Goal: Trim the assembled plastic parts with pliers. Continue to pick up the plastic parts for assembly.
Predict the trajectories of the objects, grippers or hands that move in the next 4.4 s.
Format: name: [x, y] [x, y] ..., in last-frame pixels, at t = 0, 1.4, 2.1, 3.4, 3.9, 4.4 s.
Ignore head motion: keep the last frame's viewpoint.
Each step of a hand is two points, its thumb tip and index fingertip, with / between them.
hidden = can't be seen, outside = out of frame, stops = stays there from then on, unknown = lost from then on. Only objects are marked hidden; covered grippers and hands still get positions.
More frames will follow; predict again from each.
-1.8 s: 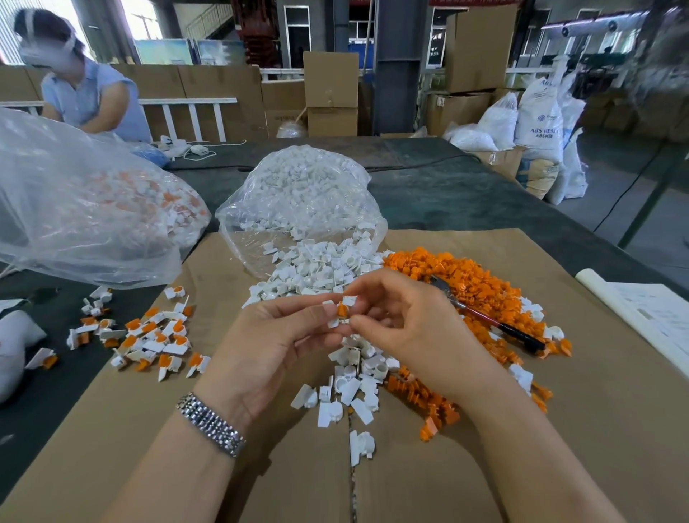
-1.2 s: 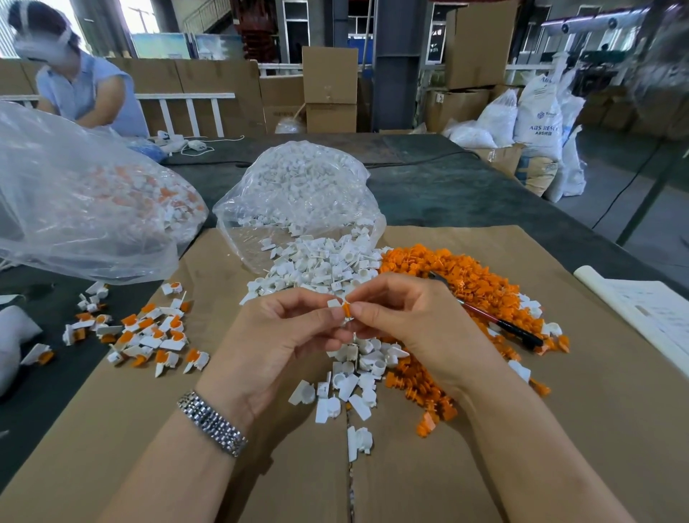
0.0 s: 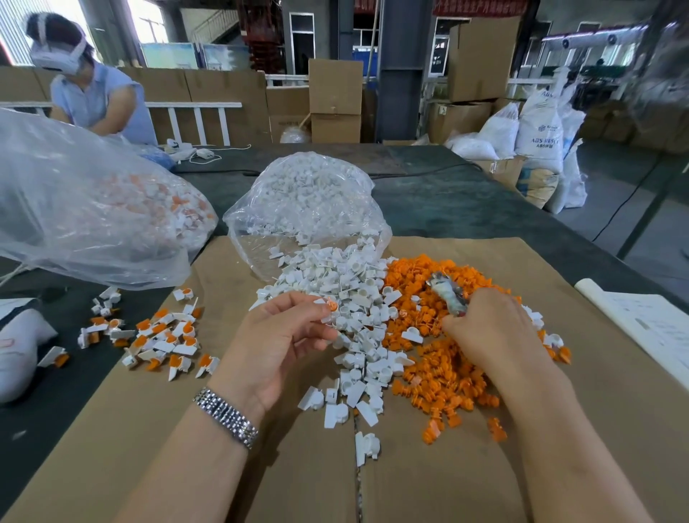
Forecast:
pliers with red and black handles: [465, 310] [356, 358] [448, 305] [465, 330] stops
white and orange plastic clip: [326, 306] [314, 300] hidden [226, 327] stops
white plastic part: hidden hidden hidden [339, 323] [347, 331] [351, 336]
orange plastic part: hidden hidden hidden hidden [372, 302] [345, 318]
left hand: [334, 311]/[327, 307] [315, 308]/[314, 306] [260, 300]/[264, 291] [335, 332]/[341, 313] [339, 338]/[345, 324] [346, 334]/[352, 319]
right hand: [448, 317]/[471, 327] [324, 332]/[348, 361] [423, 305]/[448, 306] [393, 331]/[389, 320] [377, 305]/[372, 295] [352, 312]/[348, 310]

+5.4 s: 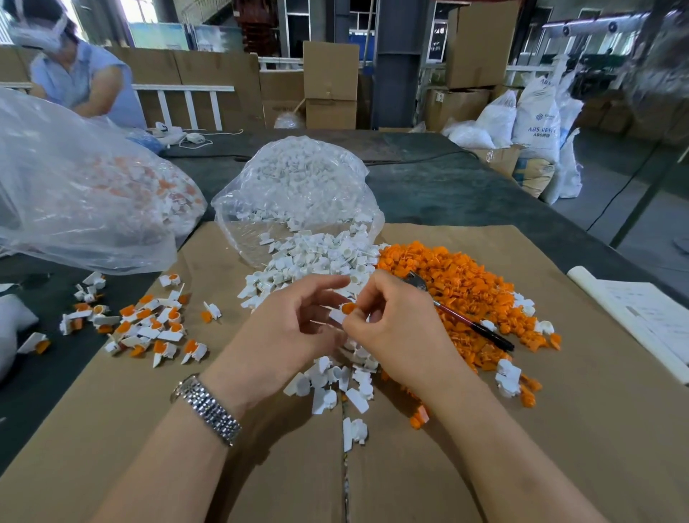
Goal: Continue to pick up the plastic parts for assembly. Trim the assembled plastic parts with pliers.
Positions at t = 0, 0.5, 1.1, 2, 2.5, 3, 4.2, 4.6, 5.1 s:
pliers with red and black handles: [452, 313] [452, 313] [452, 313] [452, 313] [452, 313] [452, 313] [446, 274] [387, 341] [371, 356]
white plastic part: [338, 315] [341, 305] [334, 305] [327, 304] [323, 309] [325, 308] [311, 291] [312, 288] [311, 295]
orange plastic part: [348, 307] [349, 298] [345, 299] [338, 299] [334, 304] [334, 305] [319, 287] stops
left hand: [343, 337]/[351, 282] [339, 307]/[342, 298] [330, 305]/[342, 294] [329, 310]/[333, 296] [328, 313]/[328, 304] [329, 312]/[328, 303] [317, 292]/[315, 282] [315, 286]/[308, 276] [313, 295]/[314, 288]
right hand: [347, 314]/[359, 313] [344, 308]/[351, 303] [342, 310]/[340, 299] [339, 314]/[336, 293] [338, 317]/[333, 299] [345, 312]/[337, 285] [420, 273]/[426, 277] [363, 336]/[363, 347] [339, 331]/[357, 366]

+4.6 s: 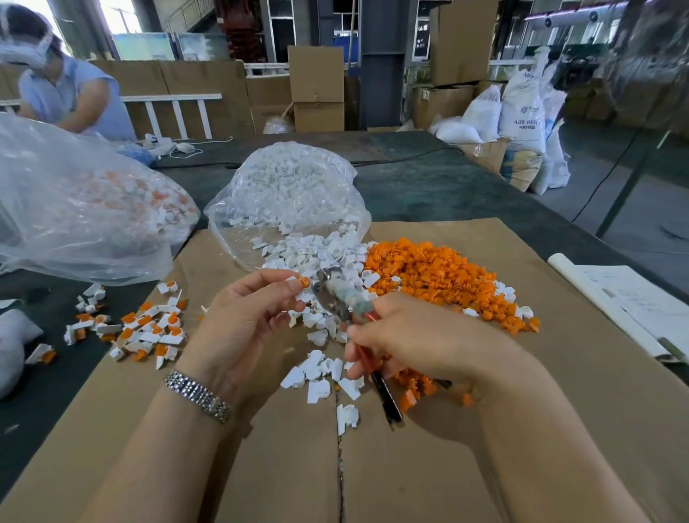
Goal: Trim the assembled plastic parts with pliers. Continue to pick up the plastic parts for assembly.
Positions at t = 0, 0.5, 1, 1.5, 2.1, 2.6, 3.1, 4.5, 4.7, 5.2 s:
pliers with red and black handles: [368, 329] [353, 343] [344, 346] [423, 290] [425, 299] [436, 299] stops
white plastic part: [297, 284] [298, 291] [298, 293] [258, 307] [214, 321] stops
white plastic part: hidden hidden hidden hidden [311, 317] [315, 300] [329, 290] [319, 280] [324, 284] [321, 298]
orange plastic part: hidden hidden hidden hidden hidden hidden hidden [330, 278] [336, 283] [328, 298]
left hand: [303, 283]/[297, 275] [302, 292]/[303, 286] [298, 290]/[302, 285] [285, 305]/[286, 303] [310, 318]/[308, 316] [314, 302]/[314, 297] [324, 306]/[324, 290] [329, 295]/[320, 265] [329, 295]/[324, 264] [320, 300]/[323, 303]
right hand: [350, 328]/[352, 338] [327, 324]/[346, 355] [320, 326]/[340, 362] [394, 286]/[425, 276] [387, 295]/[416, 274] [374, 333]/[375, 324] [368, 284]/[371, 291] [336, 295]/[332, 271] [338, 296]/[332, 276] [328, 311]/[320, 281]

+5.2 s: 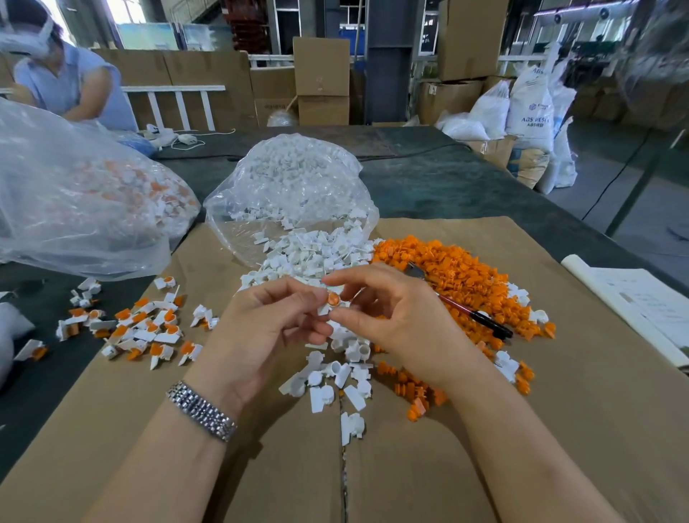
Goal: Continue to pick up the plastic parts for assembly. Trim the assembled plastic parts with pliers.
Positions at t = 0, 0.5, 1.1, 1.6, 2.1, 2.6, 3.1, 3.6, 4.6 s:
pliers with red and black handles: [452, 303] [452, 303] [452, 303] [452, 303] [435, 303] [368, 319] [344, 342] [339, 341] [441, 307]
white plastic part: [326, 299] [327, 301] [320, 293] [324, 301] [311, 291] [287, 273] [293, 282] [292, 282] [203, 334]
orange plastic part: [334, 299] [335, 299] [328, 293] [332, 302] [319, 291] [297, 271] [300, 279] [299, 279] [198, 340]
left hand: [325, 301]/[328, 304] [327, 307]/[330, 306] [321, 298]/[321, 292] [330, 306]/[328, 301] [318, 297]/[316, 292] [296, 274]/[296, 271] [295, 284]/[297, 286] [298, 285]/[297, 289] [334, 354]/[308, 356]
right hand: [333, 313]/[326, 281] [337, 310]/[334, 288] [350, 304]/[350, 275] [359, 293]/[358, 272] [407, 304]/[437, 310] [354, 322]/[346, 321] [320, 328]/[326, 352] [311, 312]/[332, 343] [400, 303]/[435, 287]

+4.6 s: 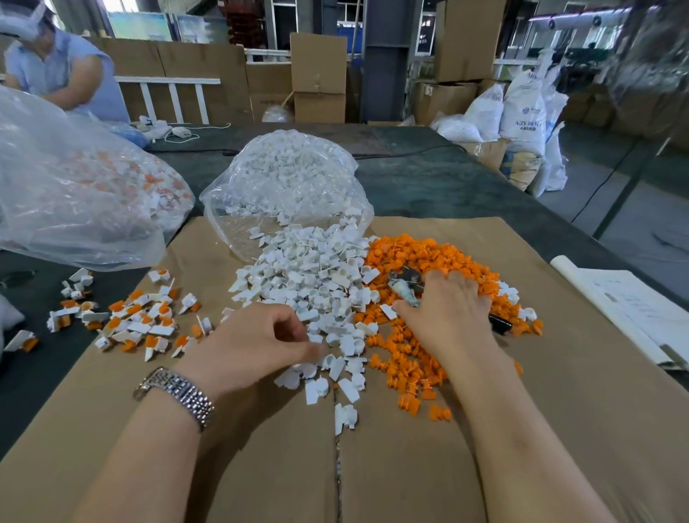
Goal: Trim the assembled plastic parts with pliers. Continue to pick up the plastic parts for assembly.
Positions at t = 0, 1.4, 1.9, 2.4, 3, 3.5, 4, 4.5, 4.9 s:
white plastic part: hidden [327, 299] [324, 291] [320, 285] [321, 289] [319, 290] [314, 289] [312, 288] [305, 282]
orange plastic part: hidden [363, 287] [332, 284] [330, 281] [331, 286] [328, 292] [323, 289] [321, 288] [312, 282]
left hand: [329, 347]/[304, 349] [322, 308]/[331, 294] [320, 296]/[329, 279] [314, 293]/[328, 279] [317, 288]/[328, 285] [322, 299]/[323, 295] [317, 298]/[318, 297] [317, 298]/[316, 296] [310, 286]/[304, 282]
right hand: [394, 299]/[429, 284] [361, 290]/[369, 290] [337, 282]/[335, 282] [336, 287]/[331, 259] [330, 296]/[327, 277] [328, 298]/[329, 277] [325, 297]/[324, 277] [322, 299]/[319, 277] [402, 300]/[431, 304]

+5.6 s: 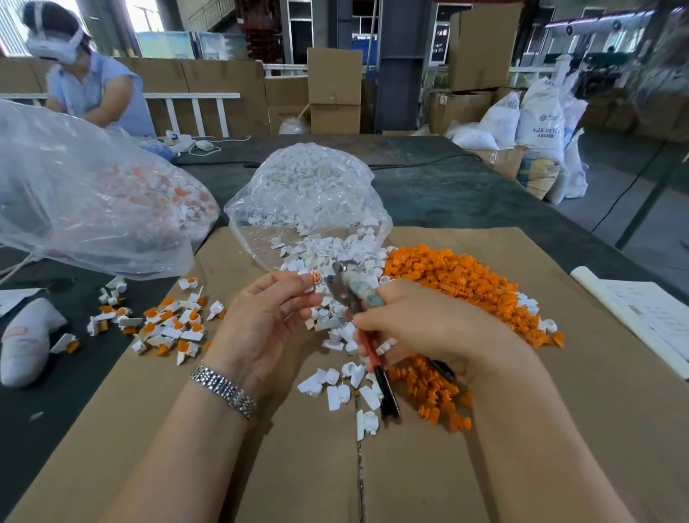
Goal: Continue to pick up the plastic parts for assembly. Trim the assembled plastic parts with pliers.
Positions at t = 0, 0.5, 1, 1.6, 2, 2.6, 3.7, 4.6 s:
pliers with red and black handles: [375, 329] [364, 338] [359, 340] [451, 305] [448, 311] [466, 316] stops
white plastic part: [308, 278] [308, 282] [307, 284] hidden hidden [232, 304] stops
white plastic part: hidden hidden hidden hidden hidden [281, 311] [336, 291] [342, 292]
orange plastic part: hidden hidden hidden hidden hidden hidden [370, 283] [350, 287]
left hand: [313, 280]/[312, 277] [313, 285]/[308, 285] [311, 286]/[311, 287] [242, 286]/[243, 278] [236, 317]/[243, 304] [292, 309]/[289, 303] [329, 293]/[339, 281] [335, 293]/[354, 292]
right hand: [361, 320]/[357, 325] [332, 315]/[353, 342] [324, 316]/[345, 343] [418, 305]/[443, 298] [407, 306]/[438, 294] [386, 326]/[390, 308] [373, 277]/[369, 273] [356, 289]/[356, 287]

